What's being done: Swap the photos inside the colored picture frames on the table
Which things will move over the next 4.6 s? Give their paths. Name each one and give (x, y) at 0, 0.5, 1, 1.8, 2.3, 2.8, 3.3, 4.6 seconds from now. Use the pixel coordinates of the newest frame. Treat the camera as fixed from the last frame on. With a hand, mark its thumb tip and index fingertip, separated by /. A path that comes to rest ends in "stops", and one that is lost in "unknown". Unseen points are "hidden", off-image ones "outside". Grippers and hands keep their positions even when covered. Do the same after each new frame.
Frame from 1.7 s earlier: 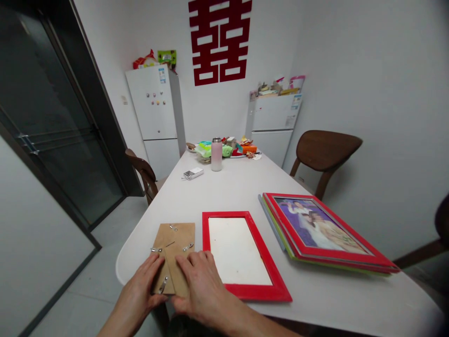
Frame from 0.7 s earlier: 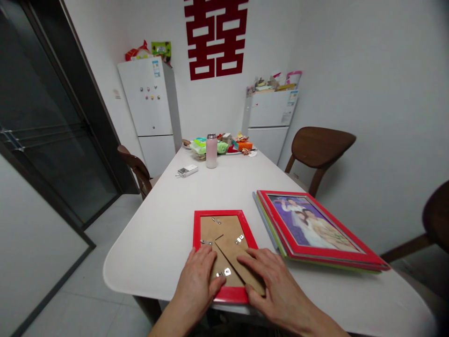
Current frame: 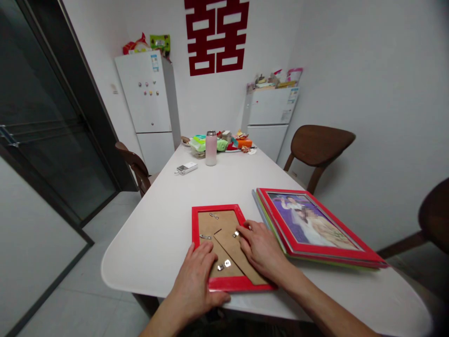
red picture frame for the red-dress couple photo: (225, 243) (223, 244) (222, 243) (222, 244) (223, 245) (228, 241) (251, 219) (260, 200)
photo of couple in red dress and dark suit: hidden hidden hidden hidden hidden hidden (258, 219) (260, 198)
red picture frame with purple wedding photo: (309, 221) (309, 221) (309, 221) (309, 221) (309, 221) (309, 221) (309, 221) (264, 229)
lime green picture frame: (283, 249) (283, 249) (283, 249) (283, 249) (283, 249) (283, 249) (283, 249) (259, 234)
left hand: (226, 303)/(219, 259) (226, 304)/(219, 265) (225, 302)/(217, 267) (221, 301)/(214, 277) (218, 296)/(212, 280) (228, 283)/(221, 270) unknown
right hand: (243, 237)/(237, 230) (240, 246)/(233, 239) (230, 284)/(220, 278) (204, 239)/(207, 249) (215, 212)/(214, 213) (242, 207)/(237, 202) (266, 231)/(253, 224) (282, 206)/(274, 205)

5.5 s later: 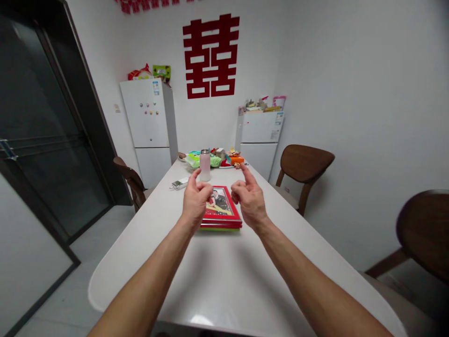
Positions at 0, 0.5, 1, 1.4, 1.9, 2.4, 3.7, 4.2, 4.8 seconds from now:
red picture frame for the red-dress couple photo: (218, 204) (218, 204) (218, 204) (211, 207) (247, 236) (230, 289) (227, 283) stops
left hand: (209, 189)/(199, 172) (228, 184)/(221, 175) (194, 187)/(211, 214) (203, 221)/(211, 229) (237, 289)/(239, 264) outside/(262, 322) outside/(224, 292) outside/(218, 290) outside/(218, 294)
right hand: (235, 189)/(243, 169) (247, 183)/(236, 177) (224, 189)/(223, 212) (214, 232)/(211, 223) (264, 238)/(260, 218) (254, 274)/(246, 250) (223, 244)/(218, 244) (212, 252)/(210, 247) (219, 285)/(211, 277)

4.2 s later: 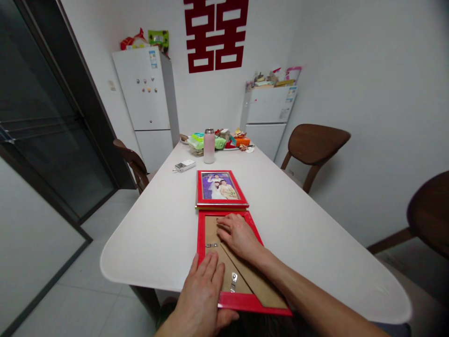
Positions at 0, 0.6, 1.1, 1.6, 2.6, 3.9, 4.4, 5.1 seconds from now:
red picture frame for the red-dress couple photo: (234, 257) (233, 256) (234, 256) (239, 269) (241, 257) (251, 258) (248, 261) (245, 259)
brown backing board with clips and stand: (231, 256) (231, 255) (232, 255) (230, 246) (175, 253) (170, 249) stops
photo of couple in red dress and dark suit: hidden hidden hidden hidden (240, 256) (201, 250) (205, 256) (207, 245)
left hand: (239, 320)/(225, 264) (235, 319)/(225, 267) (235, 321)/(226, 268) (215, 257)/(208, 233) (161, 245)/(154, 227) (186, 265)/(178, 244) (185, 276)/(181, 253) (202, 285)/(213, 252)
right hand: (218, 230)/(216, 225) (226, 259)/(218, 252) (236, 272)/(230, 256) (244, 263)/(235, 242) (267, 246)/(262, 224) (273, 241)/(264, 229) (270, 243)/(267, 233) (217, 232)/(210, 222)

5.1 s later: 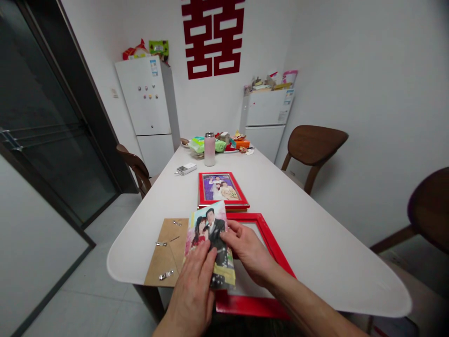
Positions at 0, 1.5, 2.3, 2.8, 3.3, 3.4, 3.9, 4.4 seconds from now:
brown backing board with clips and stand: (173, 251) (173, 251) (177, 252) (243, 254) (244, 253) stops
photo of couple in red dress and dark suit: (210, 243) (247, 255) (246, 257) hidden hidden hidden hidden hidden
left hand: (206, 283)/(216, 250) (247, 298)/(244, 271) (169, 287)/(168, 261) (242, 299)/(236, 264) (245, 293)/(237, 263) (253, 310)/(239, 264) stops
right hand: (219, 231)/(212, 222) (254, 236)/(258, 231) (190, 283)/(181, 252) (276, 286)/(256, 256) (268, 272)/(256, 253) (266, 259)/(258, 245) (266, 244)/(259, 241) (246, 231)/(241, 230)

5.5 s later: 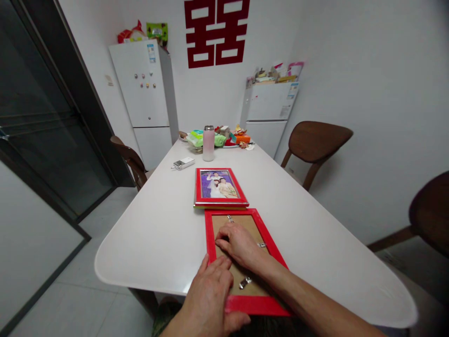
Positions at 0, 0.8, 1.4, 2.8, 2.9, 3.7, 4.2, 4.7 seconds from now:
red picture frame for the red-dress couple photo: (241, 256) (243, 255) (244, 255) (311, 253) (318, 253) (308, 225) stops
photo of couple in red dress and dark suit: hidden hidden hidden hidden (326, 254) (306, 223) stops
red picture frame with purple wedding photo: (218, 185) (218, 185) (218, 185) (218, 185) (218, 185) (218, 185) (218, 185) (218, 197)
right hand: (218, 239)/(218, 244) (254, 292)/(242, 295) (249, 282)/(243, 287) unknown

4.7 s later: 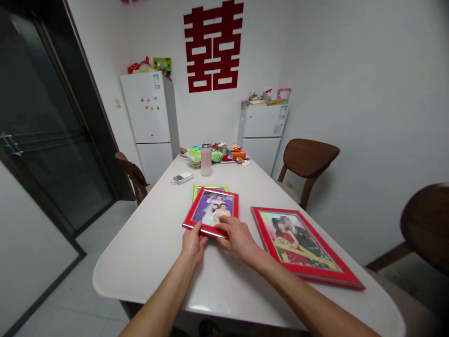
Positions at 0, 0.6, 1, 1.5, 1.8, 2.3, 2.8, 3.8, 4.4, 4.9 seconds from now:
red picture frame with purple wedding photo: (213, 211) (243, 276) (230, 283) (227, 280) (226, 280) (226, 277) (226, 277) (225, 275) (234, 279) (231, 275)
brown backing board with clips and stand: hidden (243, 278) (229, 281) (227, 278) (226, 278) (224, 275) (225, 276) (224, 274) (201, 262) (170, 258)
left hand: (201, 218)/(203, 217) outside/(264, 308) outside/(260, 322) (257, 332)/(259, 321) outside/(251, 315) outside/(205, 288) outside/(208, 288) outside/(208, 282) (189, 264)/(185, 250) (158, 252)/(155, 248)
right hand: (219, 236)/(215, 227) (270, 249)/(253, 238) (252, 270)/(246, 251) (249, 265)/(242, 261) (245, 261)/(239, 253) (221, 307)/(218, 310) (203, 258)/(205, 265) (237, 293)/(228, 267) (234, 280)/(229, 258) (262, 274)/(257, 254)

